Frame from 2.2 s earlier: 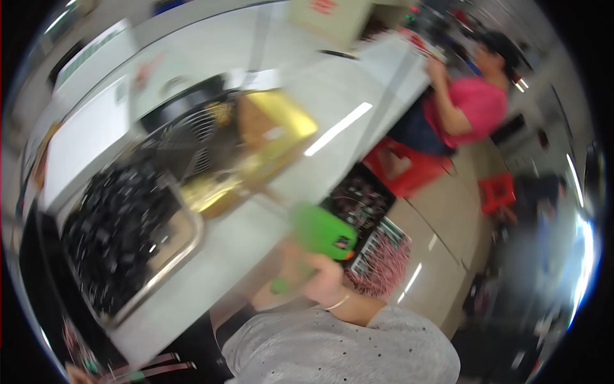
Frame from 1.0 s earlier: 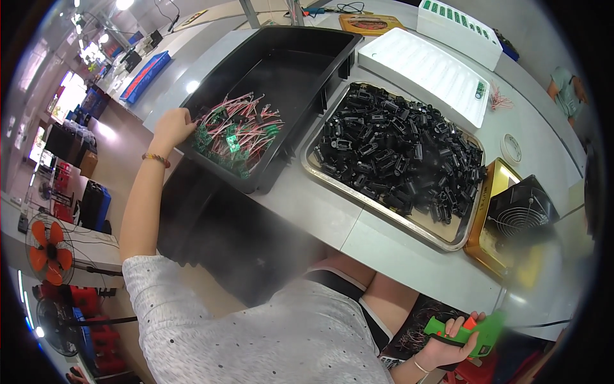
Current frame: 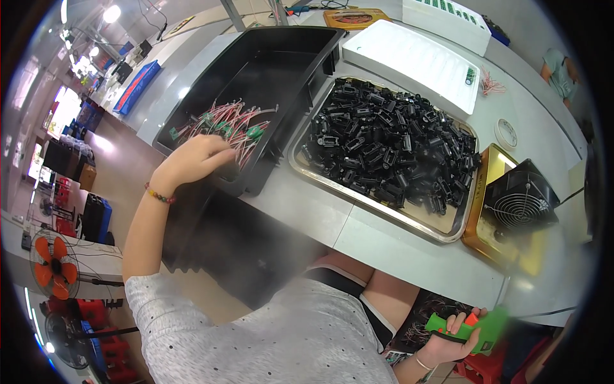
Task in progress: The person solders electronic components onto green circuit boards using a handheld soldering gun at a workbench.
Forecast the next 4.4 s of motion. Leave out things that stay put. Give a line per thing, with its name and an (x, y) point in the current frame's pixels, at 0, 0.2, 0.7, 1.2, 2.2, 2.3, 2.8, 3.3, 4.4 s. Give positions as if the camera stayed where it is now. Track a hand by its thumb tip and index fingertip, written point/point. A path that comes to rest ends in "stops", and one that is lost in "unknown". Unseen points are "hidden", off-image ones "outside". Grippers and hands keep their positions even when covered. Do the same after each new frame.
left hand: (231, 156)/(226, 160) (226, 153)/(223, 153) (223, 144)/(214, 147) (214, 149)/(198, 161) (439, 105)/(428, 97) (454, 92)/(449, 87) (465, 88)/(466, 78) (476, 82)/(480, 75) (443, 43)/(439, 42)

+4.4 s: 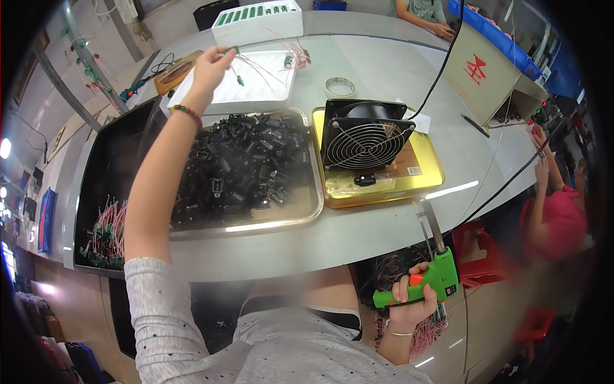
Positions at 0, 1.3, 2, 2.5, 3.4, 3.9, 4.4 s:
green circuit board with wires and round board attached: (233, 53) (231, 56) (237, 122) stops
left hand: (235, 52)/(234, 52) (233, 60)/(236, 64) (271, 93)/(269, 80) (278, 91)/(284, 88) (272, 80)/(277, 80) (274, 74)/(277, 76) (264, 72)/(265, 76)

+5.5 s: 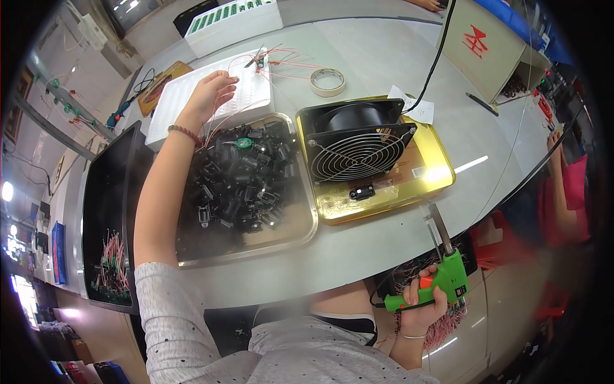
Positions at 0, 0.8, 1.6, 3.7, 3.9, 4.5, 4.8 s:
left hand: (230, 78)/(230, 79) (236, 79)/(242, 73) (221, 77)/(226, 78) (236, 95)/(241, 86) (235, 93)/(240, 87) (217, 57)/(218, 55) (229, 53)/(235, 52)

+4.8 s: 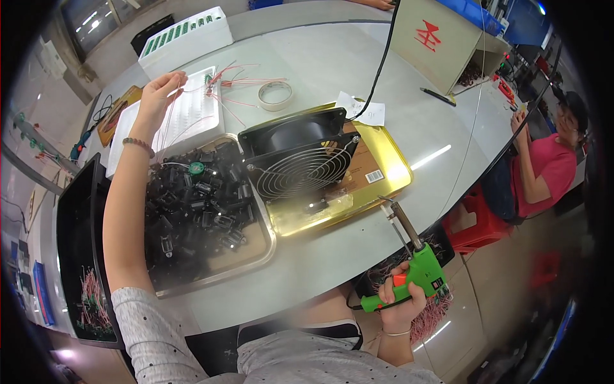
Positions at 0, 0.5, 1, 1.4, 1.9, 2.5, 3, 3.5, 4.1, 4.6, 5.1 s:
left hand: (177, 76)/(183, 74) (178, 77)/(182, 69) (172, 74)/(171, 71) (179, 88)/(177, 82) (154, 75)/(152, 71) (172, 78)/(166, 74) (177, 88)/(177, 84) (179, 93)/(178, 84) (172, 94)/(171, 84) (175, 98)/(176, 93) (158, 71)/(158, 70)

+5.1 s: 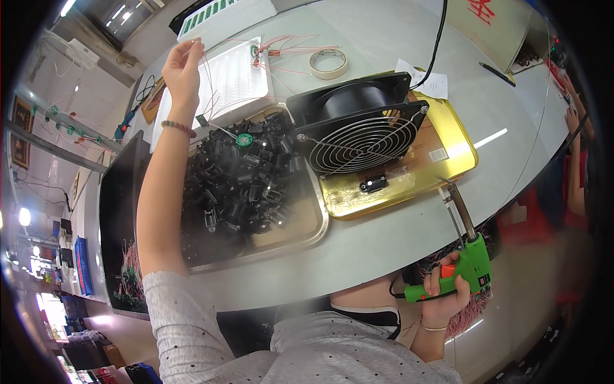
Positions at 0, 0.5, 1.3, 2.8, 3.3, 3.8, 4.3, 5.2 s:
green soldering gun: (473, 263) (473, 264) (474, 271) (472, 265) (473, 266) (474, 269) (475, 278) (469, 307)
green circuit board with wires and round board attached: (203, 121) (206, 136) (118, 110) (343, 189) (345, 189) (344, 192) (339, 198) (374, 265)
left hand: (198, 44)/(198, 44) (200, 82)/(196, 88) (89, 114)/(97, 98) (356, 197)/(354, 188) (359, 196)/(356, 192) (359, 196)/(351, 196) (360, 211)/(360, 209) (385, 279)/(388, 276)
right hand: (462, 277)/(454, 254) (461, 277)/(455, 254) (462, 284)/(457, 259) (459, 283)/(452, 258) (459, 286)/(451, 258) (460, 285)/(453, 262) (449, 292)/(460, 258) (415, 286)/(454, 266)

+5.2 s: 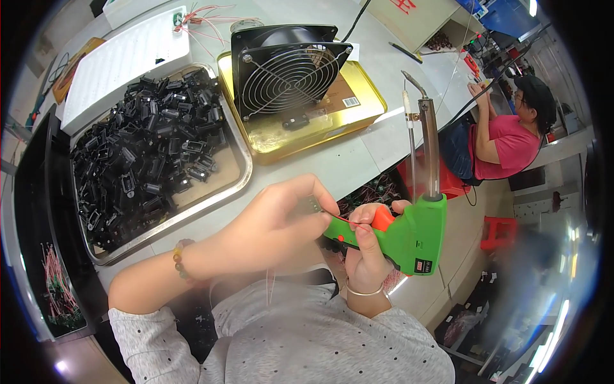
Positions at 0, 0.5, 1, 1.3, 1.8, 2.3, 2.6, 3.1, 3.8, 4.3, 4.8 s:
green soldering gun: (417, 233) (420, 230) (411, 229) (369, 231) (407, 222) (389, 209) (382, 207) (380, 203) (376, 205) stops
green circuit board with wires and round board attached: (312, 206) (313, 220) (319, 207) (278, 191) (253, 128) (260, 127) (259, 128) (261, 126) stops
left hand: (327, 219)/(329, 216) (322, 223)/(315, 220) (323, 210)/(308, 208) (296, 194)/(282, 196) (271, 128)/(259, 133) (276, 126)/(266, 129) stops
right hand: (357, 225)/(389, 200) (363, 221)/(390, 205) (355, 218)/(375, 206) (331, 223)/(339, 210) (374, 225)/(381, 203) (365, 222)/(363, 200) (361, 222)/(354, 202) (362, 217)/(352, 201) (357, 217)/(350, 198) stops

